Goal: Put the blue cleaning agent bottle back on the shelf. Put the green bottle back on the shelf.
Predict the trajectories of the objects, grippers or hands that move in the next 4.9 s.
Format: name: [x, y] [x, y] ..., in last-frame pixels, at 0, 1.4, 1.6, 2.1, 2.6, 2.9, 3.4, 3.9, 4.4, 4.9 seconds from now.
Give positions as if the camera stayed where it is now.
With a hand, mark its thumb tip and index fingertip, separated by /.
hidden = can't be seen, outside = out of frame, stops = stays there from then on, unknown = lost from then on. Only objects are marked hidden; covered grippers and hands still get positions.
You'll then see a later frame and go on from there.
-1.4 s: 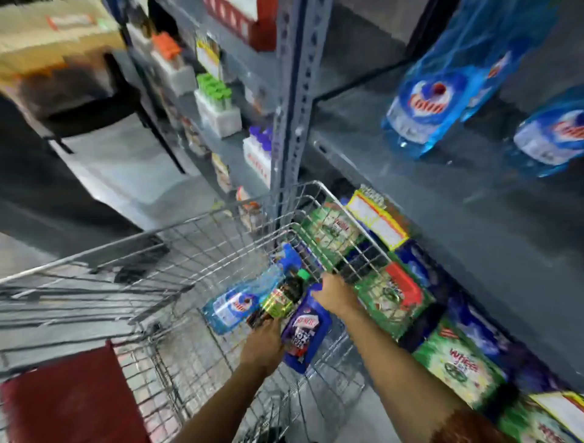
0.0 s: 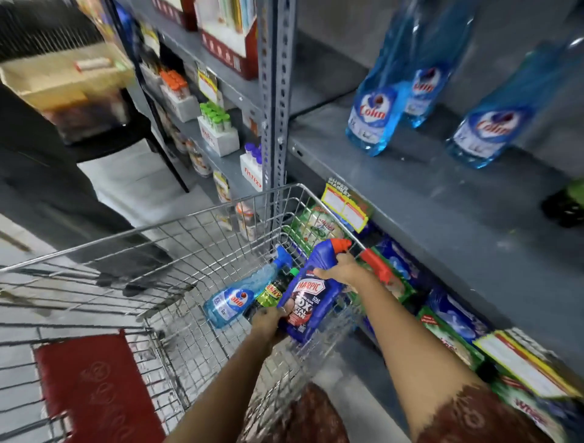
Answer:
blue Harpic bottle with orange cap: [310, 292] outside outside outside outside outside stops
left hand: [293, 305]/[286, 312] outside outside outside outside outside [325, 315]/[329, 325] [262, 301]/[256, 310] [255, 301]/[259, 319] [256, 313]/[263, 317]
right hand: [312, 269]/[335, 259] outside outside outside outside outside [438, 299]/[437, 289] [287, 277]/[287, 274] [268, 281]/[283, 283] [268, 281]/[297, 275]

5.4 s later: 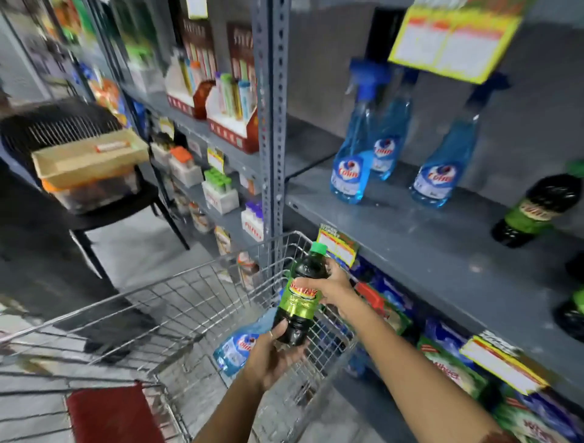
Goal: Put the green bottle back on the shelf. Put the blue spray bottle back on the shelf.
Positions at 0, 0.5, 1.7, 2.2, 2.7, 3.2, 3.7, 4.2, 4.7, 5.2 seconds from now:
dark Sunny bottle with green cap: [301, 296] [429, 305] [535, 251] [536, 245] stops
blue Colin spray bottle: [245, 343] [245, 343] [245, 343] [245, 343] [245, 343] [245, 343] [253, 336] [259, 346] [263, 346] [294, 306]
left hand: [298, 325]/[302, 322] [451, 400]/[424, 340] [509, 289]/[496, 267] [491, 270]/[484, 253] [395, 305]/[390, 292] [267, 350]/[260, 340] [236, 344]/[222, 334] [244, 364]/[229, 352] [251, 369]/[238, 358] [293, 370]/[275, 332]
right hand: [294, 284]/[312, 264] [436, 285]/[449, 246] [566, 217]/[571, 215] [562, 224]/[580, 221] [506, 271]/[511, 262] [326, 304]/[327, 296] [264, 320]/[270, 317] [254, 331]/[263, 331] [259, 328]/[269, 327] [288, 297]/[308, 279]

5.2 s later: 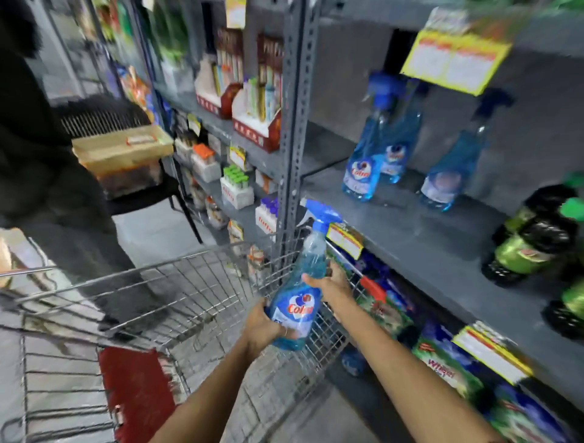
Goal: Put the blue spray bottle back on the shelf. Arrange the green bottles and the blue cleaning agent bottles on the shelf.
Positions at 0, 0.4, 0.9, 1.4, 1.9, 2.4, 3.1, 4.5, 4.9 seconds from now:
blue Colin spray bottle: [302, 290] [390, 300] [445, 226] [438, 180] [442, 174] [438, 177] [432, 184] stops
dark Sunny bottle with green cap: [569, 309] [569, 309] [569, 309] [569, 309] [569, 309] [569, 309] [569, 309] outside outside
left hand: [300, 340]/[284, 310] [361, 349]/[345, 300] [417, 273]/[398, 243] [422, 227]/[401, 207] [384, 218]/[383, 205] [375, 198]/[355, 175] [377, 203]/[350, 184] [515, 282]/[495, 256] [521, 294]/[498, 256]
right hand: [298, 278]/[317, 266] [371, 274]/[396, 263] [428, 220]/[451, 209] [427, 185]/[452, 168] [421, 204]/[434, 195] [409, 222]/[419, 219] [403, 233]/[418, 223] [558, 309]/outside [554, 312]/outside

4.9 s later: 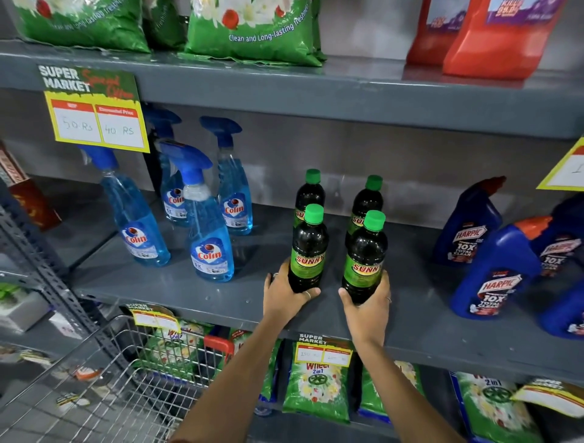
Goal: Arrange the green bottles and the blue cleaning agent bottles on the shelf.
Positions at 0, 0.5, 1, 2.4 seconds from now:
blue Harpic bottle with orange cap: [568, 309] [568, 309] [568, 309] outside
left hand: [319, 288]/[295, 261] [354, 306]/[348, 298] [454, 308]/[434, 282] [528, 309]/[457, 273]
right hand: [344, 290]/[381, 271] [432, 311]/[446, 294] [541, 317]/[567, 309] [535, 308]/outside

